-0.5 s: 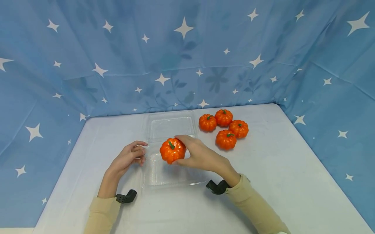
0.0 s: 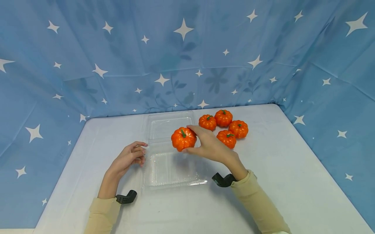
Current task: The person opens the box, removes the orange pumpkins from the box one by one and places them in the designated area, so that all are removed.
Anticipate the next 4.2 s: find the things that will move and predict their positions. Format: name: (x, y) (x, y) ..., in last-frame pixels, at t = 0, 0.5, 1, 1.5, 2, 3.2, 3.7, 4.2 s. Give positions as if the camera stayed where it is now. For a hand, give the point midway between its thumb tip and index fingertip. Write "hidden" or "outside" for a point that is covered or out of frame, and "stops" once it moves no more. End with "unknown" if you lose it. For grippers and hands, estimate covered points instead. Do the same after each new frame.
small orange pumpkin: (183, 139) (197, 128) (212, 122) (219, 121) (219, 120) (221, 124) (219, 128) (218, 130)
small orange pumpkin: (226, 140) (226, 140) (226, 140) (226, 140) (226, 140) (228, 145) (230, 148) (230, 149)
right hand: (188, 140) (202, 128) (216, 120) (223, 119) (224, 119) (226, 124) (224, 129) (223, 130)

